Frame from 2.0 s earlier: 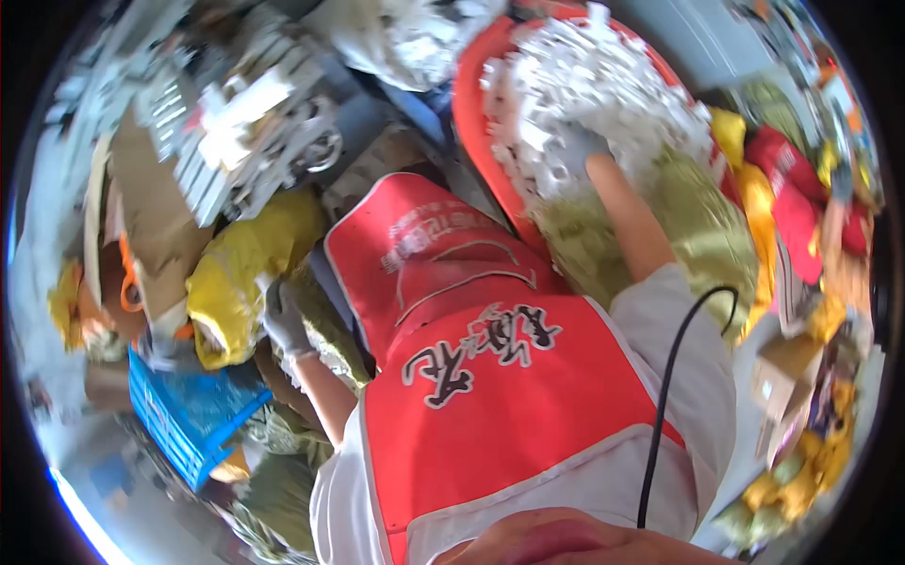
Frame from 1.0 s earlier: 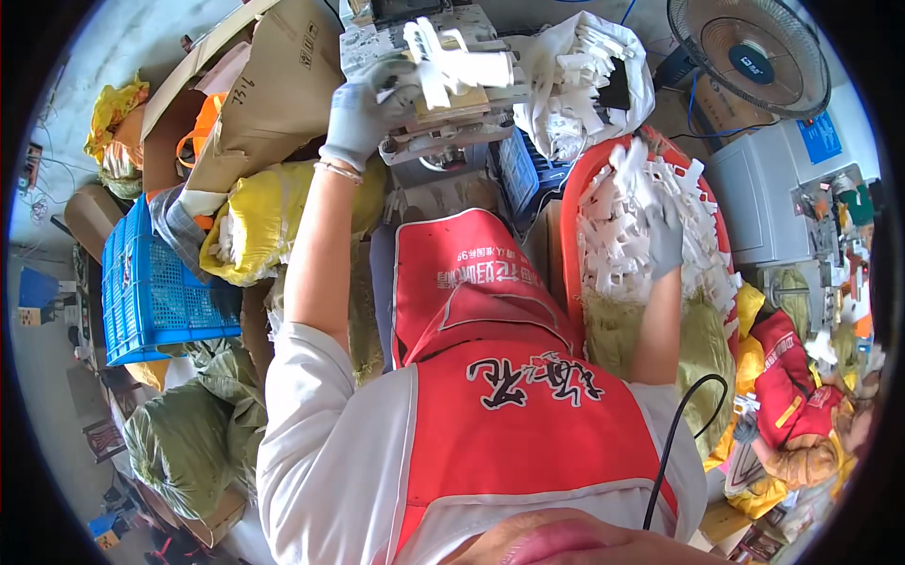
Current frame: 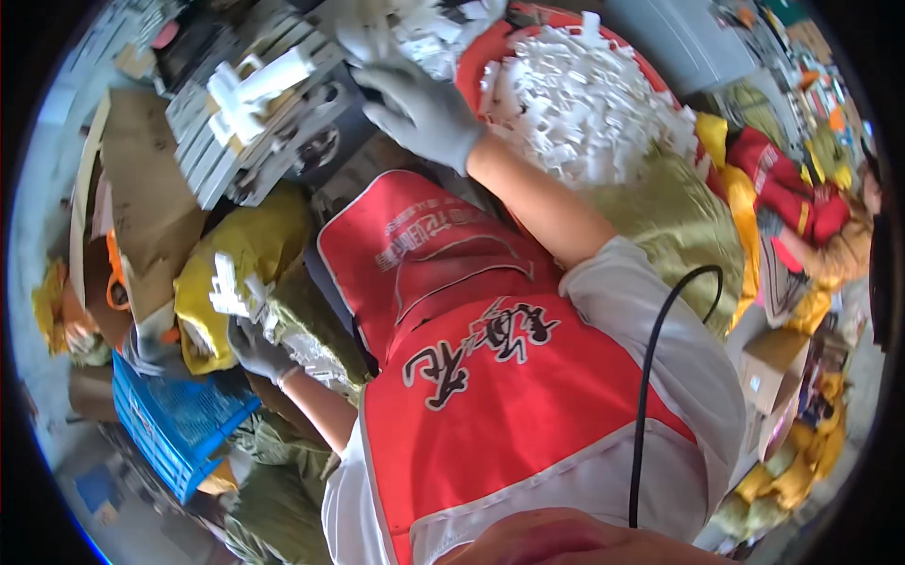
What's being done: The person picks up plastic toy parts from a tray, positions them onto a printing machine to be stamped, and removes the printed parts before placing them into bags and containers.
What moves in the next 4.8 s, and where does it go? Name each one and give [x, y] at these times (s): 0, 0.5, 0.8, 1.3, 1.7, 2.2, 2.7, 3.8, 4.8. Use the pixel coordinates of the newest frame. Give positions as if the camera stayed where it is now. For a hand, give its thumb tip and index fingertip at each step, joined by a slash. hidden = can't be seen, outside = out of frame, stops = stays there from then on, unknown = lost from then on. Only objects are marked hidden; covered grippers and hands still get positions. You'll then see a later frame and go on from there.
white plastic toy gun part: [252, 92] [252, 92] [252, 92] [252, 92] [252, 92] [252, 92] [183, 238] hidden hidden
white plastic toy gun part: hidden hidden hidden hidden [548, 136] [470, 8] [282, 72] [243, 94] [208, 100]
white plastic toy gun part: hidden hidden hidden hidden hidden hidden hidden [538, 131] [376, 24]
left hand: [241, 323]/[234, 319] [266, 302]/[258, 297] [266, 289]/[261, 281] [267, 288]/[263, 280] [228, 232]/[219, 220] [231, 124]/[216, 118] [192, 277]/[181, 273] [247, 312]/[245, 306] [187, 179]/[167, 174]
right hand: [372, 115]/[361, 86] [538, 145]/[542, 119] [553, 134]/[562, 115] [572, 125]/[578, 109] [559, 152]/[550, 134] [492, 34]/[475, 20] [301, 77]/[262, 67] [563, 153]/[553, 131] [428, 50]/[416, 16]

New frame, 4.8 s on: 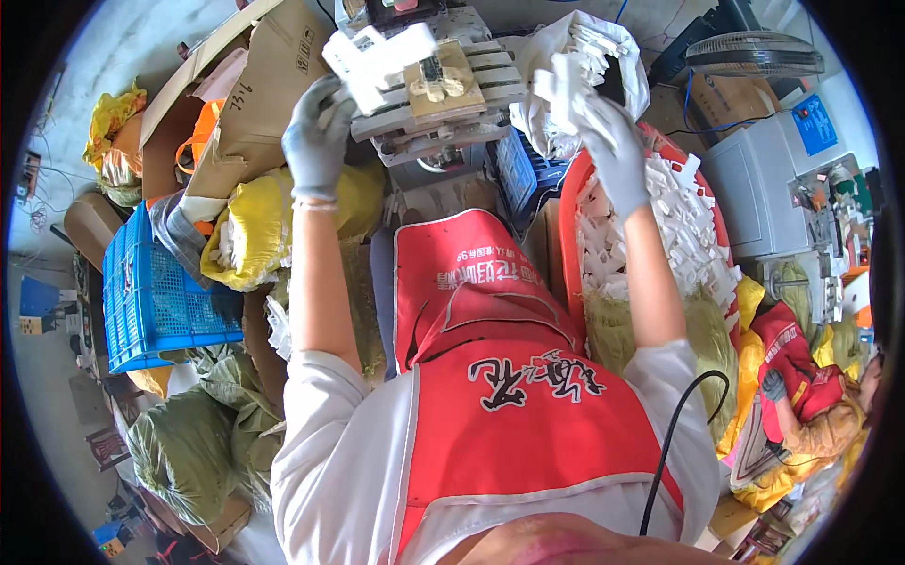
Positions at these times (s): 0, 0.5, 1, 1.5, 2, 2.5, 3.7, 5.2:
white plastic toy gun part: [375, 59] [294, 208] hidden hidden hidden hidden hidden hidden
white plastic toy gun part: [563, 93] [453, 82] [454, 82] [454, 82] [454, 82] [454, 82] [454, 82] hidden
white plastic toy gun part: hidden hidden hidden hidden hidden hidden [604, 208] [454, 82]
left hand: [350, 105]/[335, 89] [288, 241]/[281, 235] [289, 273]/[283, 268] [322, 262]/[322, 255] [333, 256]/[334, 250] [359, 188]/[360, 177] [404, 98]/[394, 81] [277, 304]/[269, 300]
right hand: [584, 133]/[590, 104] [514, 91]/[503, 63] [592, 253]/[588, 232] [623, 229]/[628, 212] [636, 257]/[654, 238] [613, 244]/[626, 222] [587, 226]/[610, 214] [578, 128]/[571, 104]

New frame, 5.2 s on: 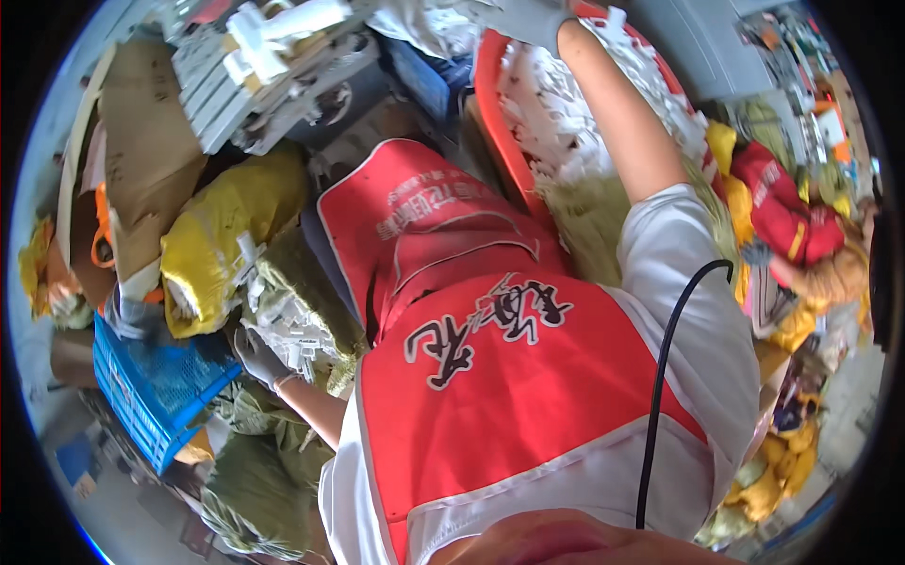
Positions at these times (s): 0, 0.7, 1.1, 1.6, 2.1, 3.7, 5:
white plastic toy gun part: [280, 34] [280, 34] [280, 34] [280, 34] [184, 137] hidden hidden
white plastic toy gun part: hidden hidden hidden [545, 75] [285, 34] [288, 51] [219, 284]
white plastic toy gun part: hidden hidden hidden hidden hidden [538, 102] [281, 39]
left hand: [248, 334]/[240, 333] [286, 266]/[281, 256] [283, 262]/[277, 253] [228, 97]/[212, 78] [192, 186]/[176, 179] [228, 201]/[215, 188] [228, 309]/[217, 308]
right hand: [455, 19]/outside [528, 121]/[522, 107] [548, 125]/[547, 112] [570, 89]/[567, 68] [338, 24]/[320, 9] [562, 110]/[555, 104] [456, 23]/outside

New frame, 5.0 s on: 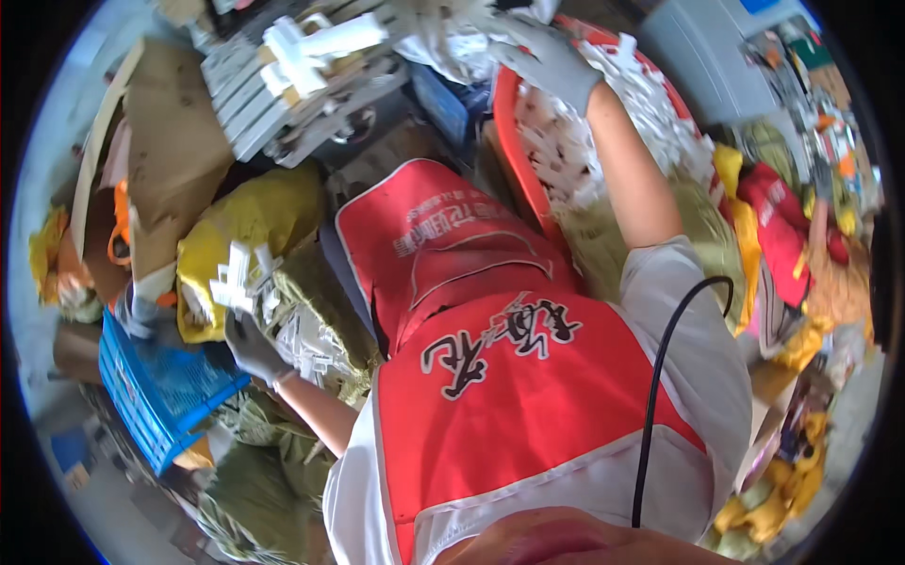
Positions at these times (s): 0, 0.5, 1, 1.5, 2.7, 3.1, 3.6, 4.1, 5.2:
white plastic toy gun part: [314, 48] [314, 48] [314, 48] [314, 48] [314, 48] [314, 48] [314, 48] [219, 176] hidden
left hand: [242, 305]/[230, 303] [291, 259]/[285, 251] [318, 264]/[314, 255] [338, 231]/[332, 223] [288, 87]/[267, 64] [292, 88]/[270, 61] [297, 80]/[279, 56] [236, 219]/[209, 219] [337, 257]/[328, 253]
right hand: [492, 48]/[478, 22] [570, 120]/[561, 101] [568, 107]/[568, 81] [573, 134]/[565, 115] [609, 159]/[602, 154] [587, 177]/[588, 152] [582, 184]/[582, 170] [579, 169]/[578, 157] [568, 178]/[566, 164]

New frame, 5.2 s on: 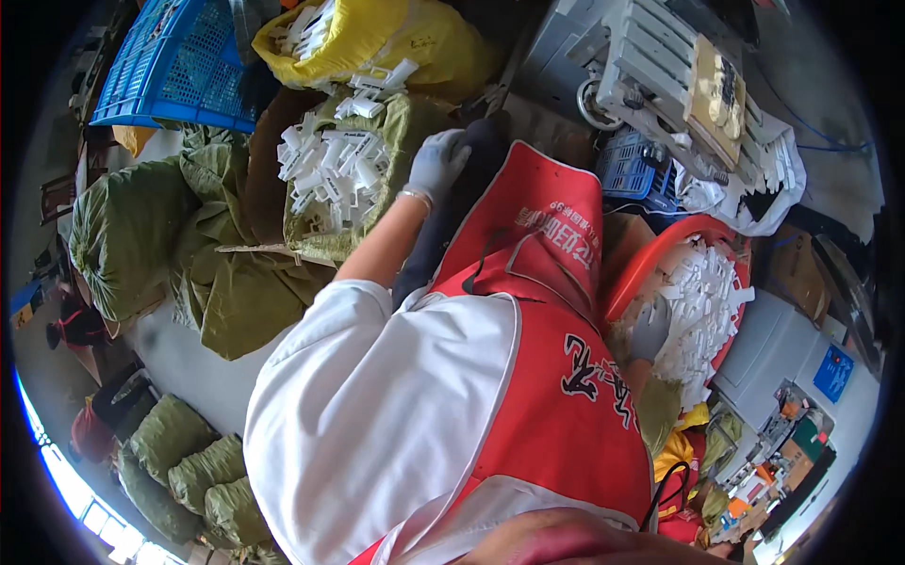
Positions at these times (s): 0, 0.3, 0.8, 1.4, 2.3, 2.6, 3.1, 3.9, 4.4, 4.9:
left hand: [466, 154]/[461, 140] [500, 173]/[503, 159] [513, 188]/[513, 179] [526, 222]/[522, 213] [490, 211]/[496, 192] [486, 207]/[491, 189] [433, 168]/[435, 155] [372, 85]/[353, 80] [381, 109]/[371, 109] [381, 115]/[375, 114]
right hand: [644, 307]/[651, 298] [609, 299]/[624, 291] [615, 291]/[635, 286] unknown

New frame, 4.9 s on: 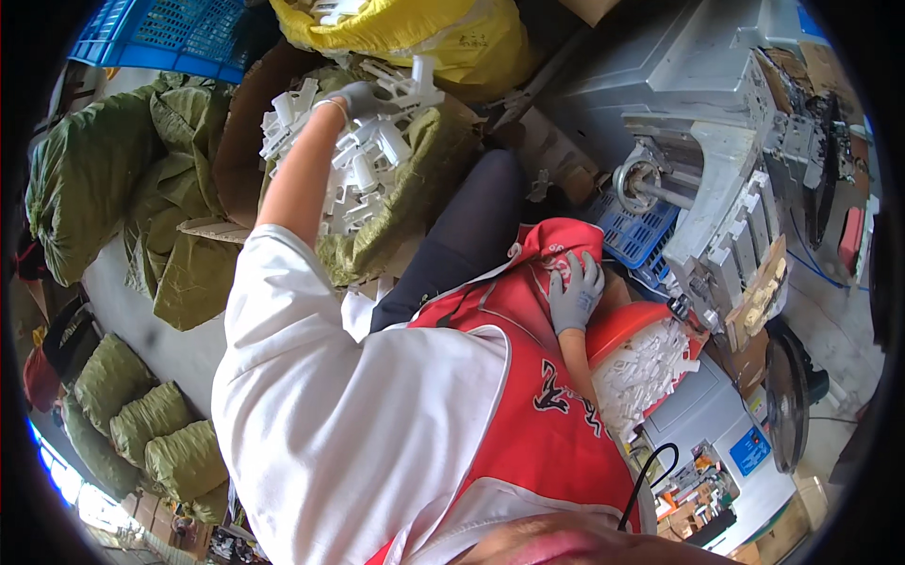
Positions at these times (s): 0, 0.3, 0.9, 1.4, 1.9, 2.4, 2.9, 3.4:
white plastic toy gun part: hidden hidden [405, 76] [405, 76] [417, 88] [359, 108] hidden hidden
left hand: [398, 110]/[389, 102] [399, 109]/[391, 100] [313, 139]/[310, 129] [396, 91]/[401, 74] [412, 101]/[405, 77] [352, 136]/[342, 114] [368, 208]/[364, 179] [360, 189]/[359, 168]

